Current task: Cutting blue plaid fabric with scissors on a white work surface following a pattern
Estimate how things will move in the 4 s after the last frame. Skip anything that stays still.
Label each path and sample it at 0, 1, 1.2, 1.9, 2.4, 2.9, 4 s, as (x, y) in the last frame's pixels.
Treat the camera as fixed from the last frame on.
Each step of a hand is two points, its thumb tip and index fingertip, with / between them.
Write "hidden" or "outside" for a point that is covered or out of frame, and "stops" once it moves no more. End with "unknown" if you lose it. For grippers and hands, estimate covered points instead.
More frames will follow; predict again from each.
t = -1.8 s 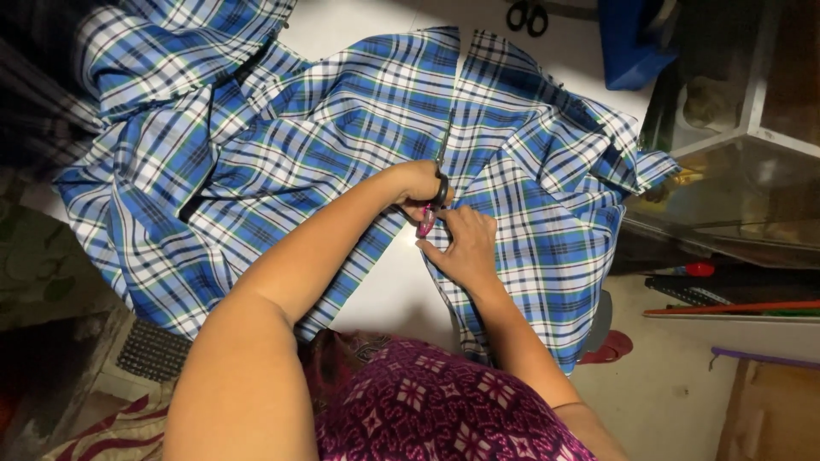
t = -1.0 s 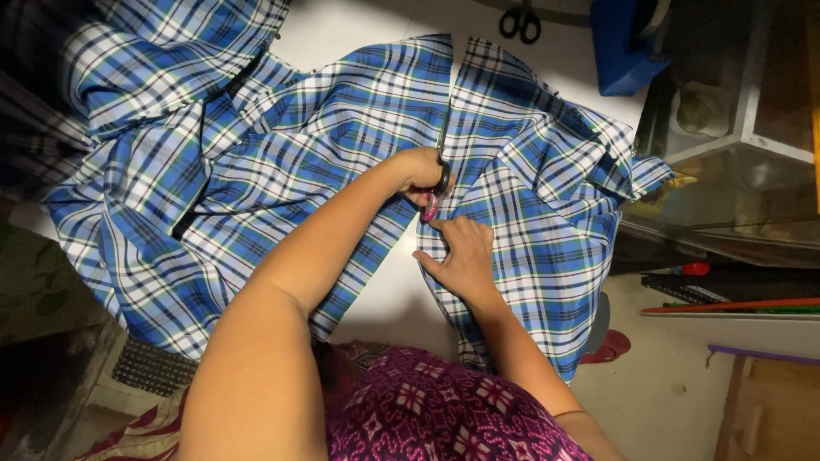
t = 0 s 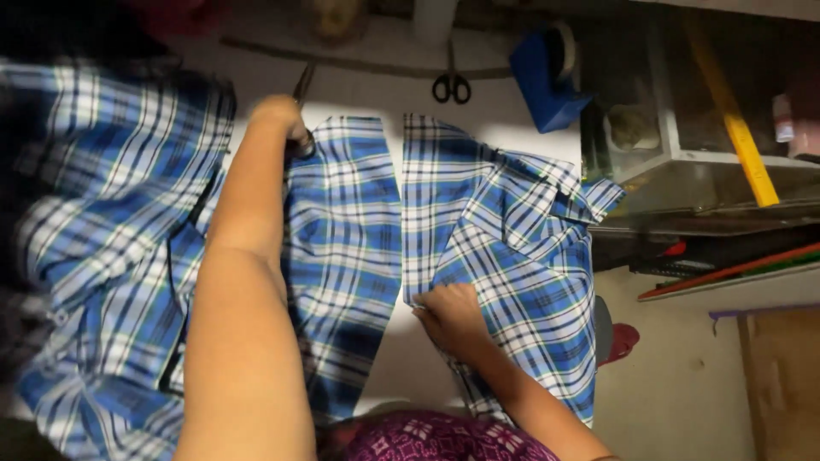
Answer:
pink and black handled scissors: (300, 109) (289, 134) stops
blue plaid fabric: (352, 256) (322, 303) (343, 300) (352, 310) (361, 304) (381, 270) (328, 276)
left hand: (303, 138)/(293, 125) (501, 350)/(494, 343) (387, 226)/(384, 218) (420, 337)/(417, 319) (321, 305)/(282, 276) (313, 329)/(308, 314) (103, 346)/(108, 339)
right hand: (415, 311)/(420, 304) (451, 105)/(470, 76) (404, 170)/(411, 120) (454, 119)/(444, 101) (409, 322)/(404, 263) (449, 209)/(462, 165) (396, 228)/(395, 213)

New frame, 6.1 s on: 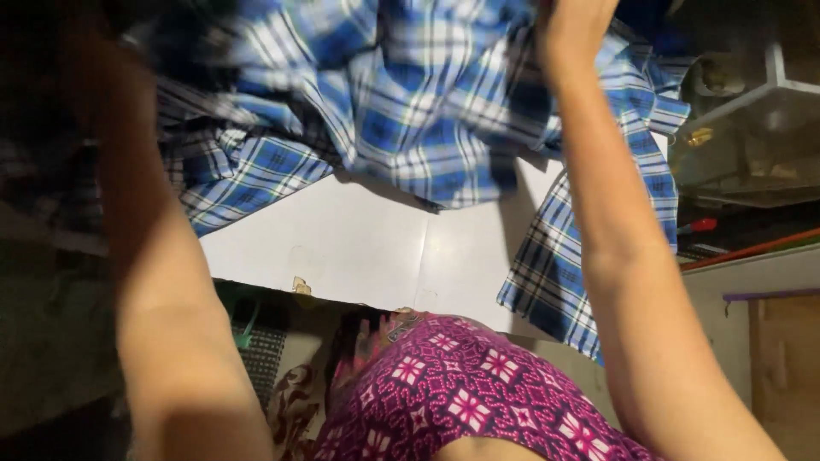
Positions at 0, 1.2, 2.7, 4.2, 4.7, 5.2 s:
blue plaid fabric: (410, 102) (435, 154) (452, 153) (578, 204) (468, 173) (519, 186)
left hand: (128, 38)/(81, 4) outside (485, 200)/(486, 193) (576, 431)/(583, 423) outside (454, 396)/(495, 376)

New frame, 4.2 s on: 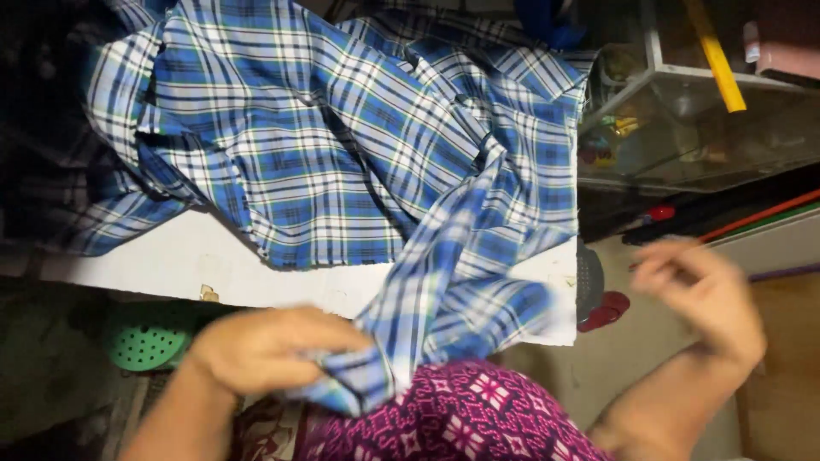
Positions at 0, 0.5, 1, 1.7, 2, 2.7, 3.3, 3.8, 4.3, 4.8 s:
blue plaid fabric: (359, 166) (364, 164) (360, 163) (365, 160) (351, 141) (363, 136) (363, 152) (369, 142) (365, 157) (368, 178)
left hand: (341, 381)/(380, 381) (354, 438)/(425, 440) (298, 370)/(339, 348) (280, 227)/(278, 201) (251, 110)/(225, 78) (254, 149)/(242, 123) (266, 186)/(256, 171) (317, 175)/(304, 174) (294, 210)/(266, 184) (284, 219)/(247, 193)
right hand: (635, 271)/(630, 254) (512, 127)/(515, 121) unknown

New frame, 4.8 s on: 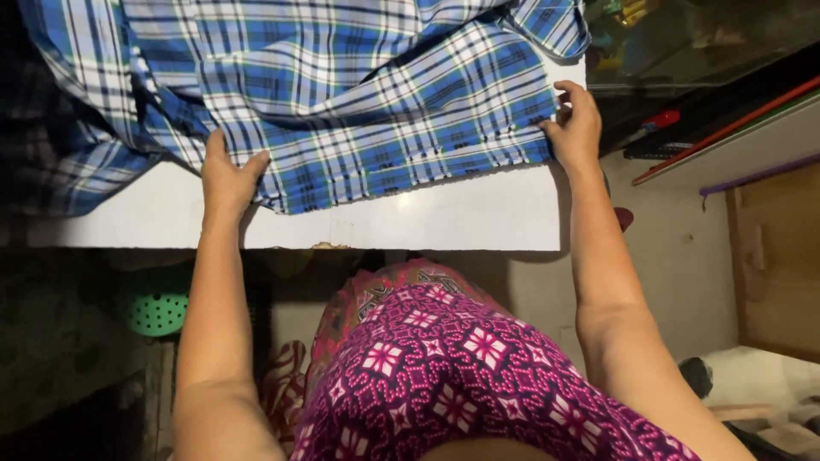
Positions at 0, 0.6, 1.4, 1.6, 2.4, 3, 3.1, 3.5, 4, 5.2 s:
blue plaid fabric: (346, 96) (366, 108) (357, 113) (348, 114) (361, 113) (389, 104) (388, 103) (378, 101) (371, 96) (358, 108)
left hand: (263, 154)/(217, 131) (263, 169)/(242, 140) (246, 181)/(235, 167) (243, 186)/(236, 172) (248, 197)/(221, 195) (310, 203)/(284, 186) (316, 201)/(286, 183) (314, 209)/(284, 186) (262, 204)/(255, 191) (277, 213)/(274, 210)
right hand: (544, 124)/(552, 87) (536, 117)/(546, 91) (546, 135)/(547, 127) (541, 150)/(552, 138) (540, 141)/(557, 124) (561, 128)/(584, 100) (569, 122)/(592, 94) (429, 130)/(421, 124) (305, 175)/(295, 125) (322, 142)/(327, 140)

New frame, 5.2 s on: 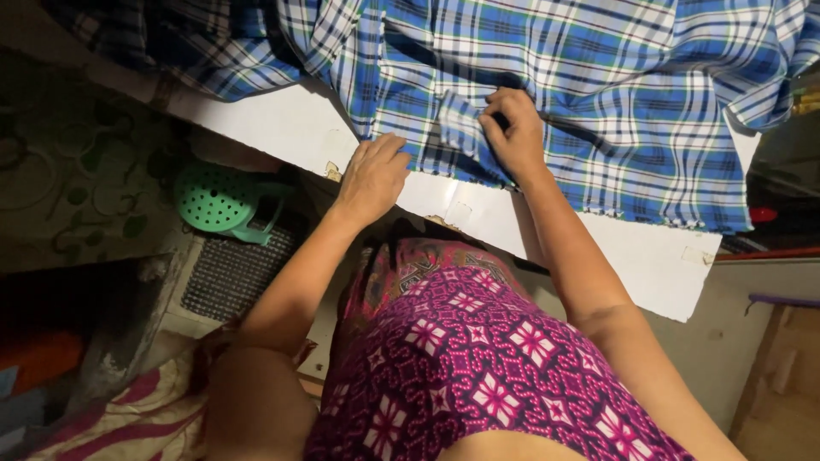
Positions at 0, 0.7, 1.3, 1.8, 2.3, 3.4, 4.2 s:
blue plaid fabric: (538, 96) (527, 90) (530, 63) (527, 66) hidden (577, 59) (552, 51)
right hand: (479, 114)/(487, 114) (549, 193)/(541, 192) (639, 129)/(679, 82) outside unknown

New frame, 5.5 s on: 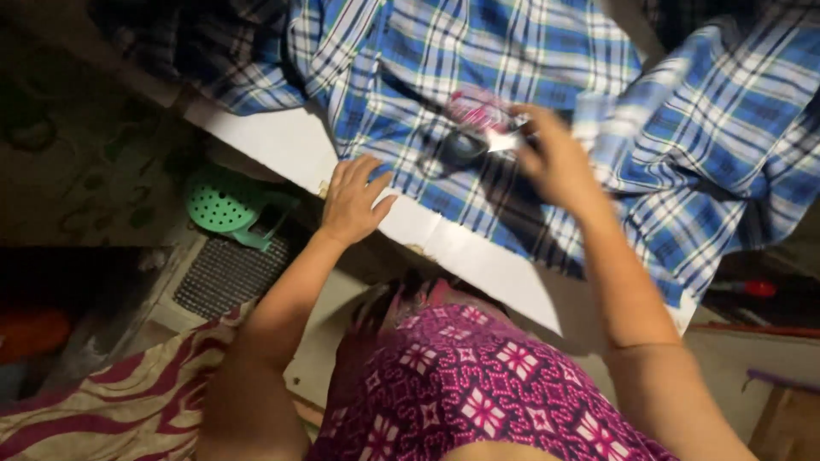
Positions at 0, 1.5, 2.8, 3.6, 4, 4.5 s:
pink and black handled scissors: (500, 131) (354, 268) (364, 248) (368, 238) (373, 228) (381, 216)
blue plaid fabric: (538, 109) (530, 147) (532, 153) stops
left hand: (397, 195)/(390, 175) (354, 319)/(363, 290) (362, 286)/(371, 265) (374, 282)/(369, 264) (377, 263)/(375, 255) (385, 251)/(381, 248)
right hand: (528, 143)/(519, 101) (390, 205)/(394, 195) (393, 204)/(398, 204) (390, 212)/(395, 212) stops

